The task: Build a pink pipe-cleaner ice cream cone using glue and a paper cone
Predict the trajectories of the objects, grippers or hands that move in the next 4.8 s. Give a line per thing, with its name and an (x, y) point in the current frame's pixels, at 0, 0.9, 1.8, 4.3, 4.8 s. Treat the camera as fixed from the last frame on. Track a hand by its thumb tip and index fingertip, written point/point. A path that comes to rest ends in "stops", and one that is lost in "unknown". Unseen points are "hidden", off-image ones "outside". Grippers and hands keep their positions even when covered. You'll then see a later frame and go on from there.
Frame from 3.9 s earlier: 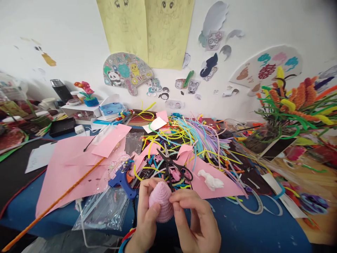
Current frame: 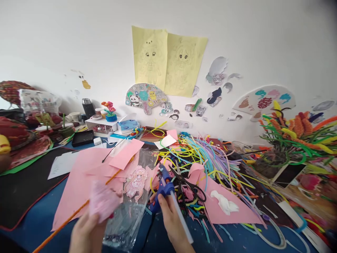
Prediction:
pink pipe-cleaner cone: hidden (142, 202) (141, 203) hidden (136, 197)
blue hot glue gun: (164, 190) (176, 214) (178, 216) (139, 186) (140, 185)
right hand: (160, 194)/(153, 191) (180, 223)/(170, 234) (182, 226)/(170, 223) (141, 194)/(146, 185) (202, 198)/(197, 188)

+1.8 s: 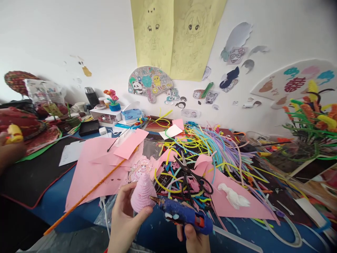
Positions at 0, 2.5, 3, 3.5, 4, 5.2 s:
pink pipe-cleaner cone: (143, 194) hidden (139, 188) (154, 193) (157, 196) (179, 201)
blue hot glue gun: (183, 214) (141, 177) stops
pink pipe cleaner: hidden hidden hidden (186, 163) (187, 144) (199, 211)
right hand: (187, 221)/(175, 214) (145, 184)/(150, 175) (210, 192)/(204, 181) (189, 163)/(184, 163) (194, 143)/(185, 147) (209, 207)/(204, 207)

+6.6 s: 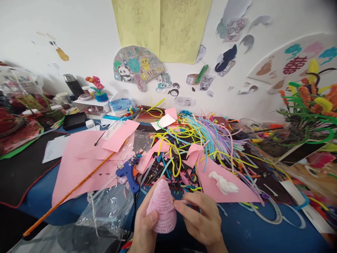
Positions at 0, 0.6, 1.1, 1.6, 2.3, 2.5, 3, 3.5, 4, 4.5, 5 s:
pink pipe-cleaner cone: (162, 207) (159, 204) (160, 207) (160, 208) (155, 205) (157, 208) (158, 212) (144, 198) (119, 192) (101, 209) (110, 209)
black scissors: (174, 170) (174, 170) (174, 170) (174, 170) (174, 170) (174, 170) (174, 170) (174, 170) (174, 170) (179, 172) (184, 161)
pink pipe cleaner: (173, 205) (170, 207) (172, 209) (171, 207) (164, 207) (169, 203) (171, 208) (169, 187) (146, 175) (140, 188) (145, 194)
left hand: (156, 208)/(164, 182) (152, 206)/(150, 196) (152, 206)/(152, 198) (153, 206)/(153, 199) (151, 203)/(146, 200) (153, 205)/(149, 202) (152, 203)/(151, 201) (139, 196)/(135, 193) (111, 191)/(105, 193) (90, 206)/(93, 204) (95, 209)/(100, 205)
right hand: (185, 206)/(174, 205) (179, 209)/(171, 210) (172, 208)/(174, 213) (173, 207)/(175, 209) (172, 213)/(163, 210) (175, 213)/(164, 212) (173, 220)/(166, 220) (178, 167)/(175, 166) (208, 164)/(202, 164) (185, 173)/(188, 176) unknown

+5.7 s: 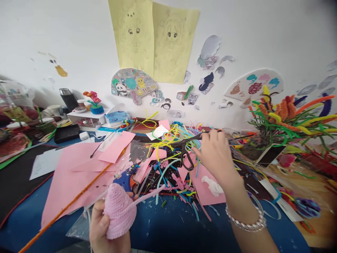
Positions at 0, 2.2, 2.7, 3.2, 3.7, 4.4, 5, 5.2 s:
pink pipe-cleaner cone: (119, 210) (155, 196) (155, 196) (156, 194) (157, 193) (159, 191) stops
black scissors: (187, 145) (177, 219) (176, 222) (176, 218) (174, 215) (175, 212) (173, 215) (185, 210)
pink pipe cleaner: (151, 195) (169, 187) (173, 179) (171, 177) (174, 180) (174, 182) (170, 179) hidden
left hand: (109, 209)/(108, 211) (151, 196)/(143, 194) (151, 197)/(142, 194) (155, 194)/(146, 196) (155, 193)/(146, 194) (158, 189)/(150, 192) (157, 188)/(149, 190) (154, 187)/(146, 189)
right hand: (198, 146)/(205, 141) (171, 230)/(178, 243) (167, 241)/(178, 246) (168, 243)/(180, 232) (172, 232)/(176, 224) (176, 242)/(179, 232) (170, 240)/(172, 228) (175, 239)/(176, 222)

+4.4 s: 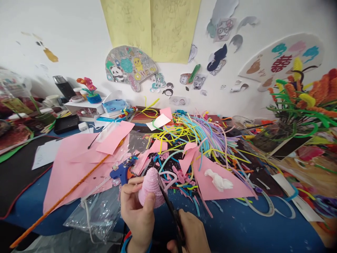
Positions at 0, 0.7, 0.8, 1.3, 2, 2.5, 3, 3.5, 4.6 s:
pink pipe-cleaner cone: (152, 188) (152, 187) (150, 186) (160, 192) (167, 196) (174, 200) (172, 200) (129, 179) (148, 195)
black scissors: (172, 209) (171, 210) (184, 206) (168, 165) stops
pink pipe cleaner: (170, 179) (166, 175) hidden hidden hidden hidden hidden (157, 218) (160, 193)
left hand: (150, 187)/(142, 189) (150, 185)/(141, 187) (145, 185)/(138, 185) (155, 191)/(147, 189) (161, 195)/(156, 192) (166, 198)/(165, 198) (166, 198)/(163, 197) (120, 175)/(131, 168) (139, 193)/(147, 179)
right hand: (169, 244)/(176, 228) (166, 236)/(169, 221) (171, 238)/(173, 216) (181, 199)/(179, 192) (177, 197)/(180, 201) (181, 200)/(186, 201) (179, 200)/(185, 199) (160, 209)/(153, 207) (168, 195)/(158, 198)

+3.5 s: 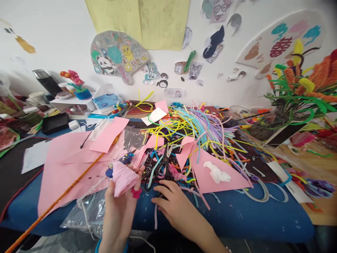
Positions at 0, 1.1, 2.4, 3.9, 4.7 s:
pink pipe-cleaner cone: (124, 179) (145, 193) (149, 199) (98, 197) (116, 192)
black scissors: (165, 162) (165, 162) (165, 162) (162, 158) (184, 167)
pink pipe cleaner: (156, 213) (156, 191) (163, 199) (141, 168) (156, 176)
left hand: (114, 175)/(125, 167) (135, 192)/(144, 176) (147, 201)/(149, 178) (99, 194)/(89, 178) (113, 187)/(109, 171)
right hand: (159, 204)/(151, 203) (165, 193)/(154, 196) (167, 198)/(153, 208) (170, 172)/(168, 175) (202, 185)/(189, 185)

